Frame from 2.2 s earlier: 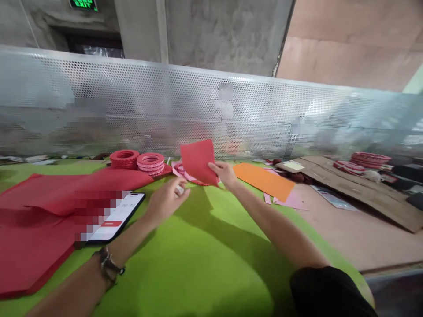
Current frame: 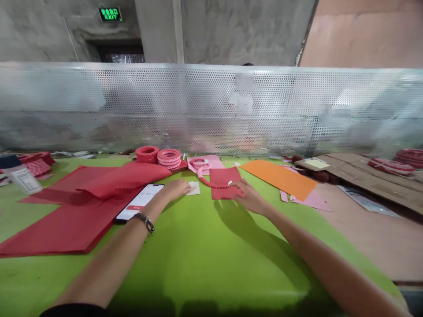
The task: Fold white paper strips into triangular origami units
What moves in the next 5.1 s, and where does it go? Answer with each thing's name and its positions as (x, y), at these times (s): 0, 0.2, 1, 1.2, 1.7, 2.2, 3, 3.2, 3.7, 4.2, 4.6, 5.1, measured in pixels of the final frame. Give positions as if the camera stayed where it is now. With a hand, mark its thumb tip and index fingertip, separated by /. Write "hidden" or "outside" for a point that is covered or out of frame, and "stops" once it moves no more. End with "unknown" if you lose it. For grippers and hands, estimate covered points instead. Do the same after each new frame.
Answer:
white printed paper strip: hidden hidden hidden (221, 187) (226, 201) (230, 193) (228, 199) (227, 194) (226, 203) (227, 203) (227, 202) (226, 199)
small stack of white paper slips: hidden hidden hidden (190, 189) (190, 189) (198, 188) stops
right hand: (231, 192)/(229, 187) (230, 200)/(228, 199) (231, 198)/(224, 195) (224, 204)/(217, 190) (223, 203)/(219, 190) (231, 193)/(228, 193) (226, 199)/(225, 198) (226, 196)/(226, 197) (225, 197)/(226, 190) (226, 193)/(229, 201) (227, 191)/(230, 201) (225, 192)/(226, 204)

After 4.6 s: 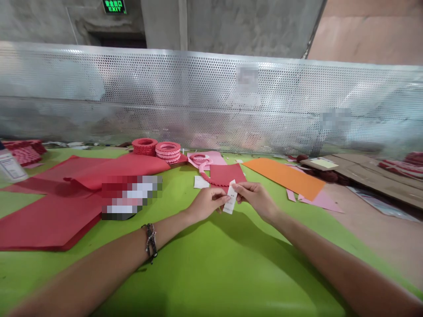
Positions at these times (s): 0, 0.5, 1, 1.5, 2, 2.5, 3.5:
white printed paper strip: (231, 197) (229, 194) (229, 192) (226, 187) (225, 184) (222, 186) (230, 198)
left hand: (231, 198)/(228, 206) (230, 196)/(228, 203) (234, 193)/(226, 201) (230, 189)/(224, 197) (228, 185)/(223, 195) (226, 184)/(222, 189) (233, 191)/(234, 197)
right hand: (231, 185)/(234, 197) (229, 186)/(229, 200) (227, 189)/(227, 203) (223, 192)/(225, 207) (230, 191)/(225, 195) (230, 197)/(224, 200) (229, 191)/(235, 199)

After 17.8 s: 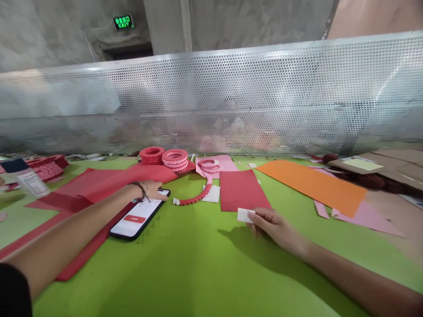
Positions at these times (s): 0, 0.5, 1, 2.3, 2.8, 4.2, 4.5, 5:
white printed paper strip: (245, 216) (245, 215) (241, 226) (245, 232) (243, 244) (238, 229) stops
left hand: (166, 195)/(162, 193) (178, 190)/(173, 186) (243, 225)/(240, 229) (240, 228)/(238, 241) (251, 238)/(252, 257) (242, 233)/(232, 240) (246, 233)/(239, 240) (245, 239)/(236, 241)
right hand: (247, 214)/(253, 233) (247, 214)/(249, 232) (242, 224)/(246, 242) (247, 221)/(251, 236) (247, 233)/(244, 248) (254, 253)/(240, 238) (249, 232)/(246, 236) (245, 228)/(249, 234)

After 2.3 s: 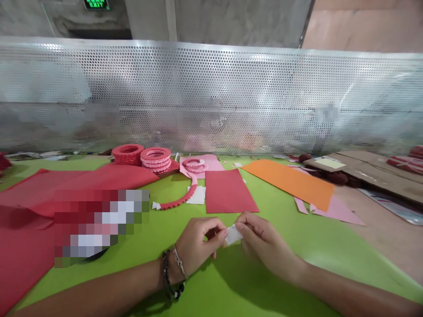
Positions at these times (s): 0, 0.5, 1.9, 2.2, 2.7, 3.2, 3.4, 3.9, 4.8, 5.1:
white printed paper strip: (233, 235) (231, 251) (225, 232) (224, 232) (224, 233) (226, 222) (236, 242) (227, 235) (228, 245) (229, 241)
left hand: (227, 231)/(225, 246) (240, 244)/(240, 263) (230, 237)/(219, 245) (233, 237)/(225, 244) (232, 243)/(223, 246) (228, 229)/(226, 238) (234, 243)/(228, 252) (229, 231)/(232, 238) (233, 237)/(230, 246) (231, 233)/(229, 243)
right hand: (234, 223)/(238, 239) (235, 237)/(231, 254) (242, 258)/(227, 243) (237, 235)/(233, 240) (232, 231)/(236, 237) (230, 234)/(228, 238) (230, 235)/(230, 234) (241, 235)/(234, 237) (236, 269)/(225, 243) (232, 233)/(234, 241)

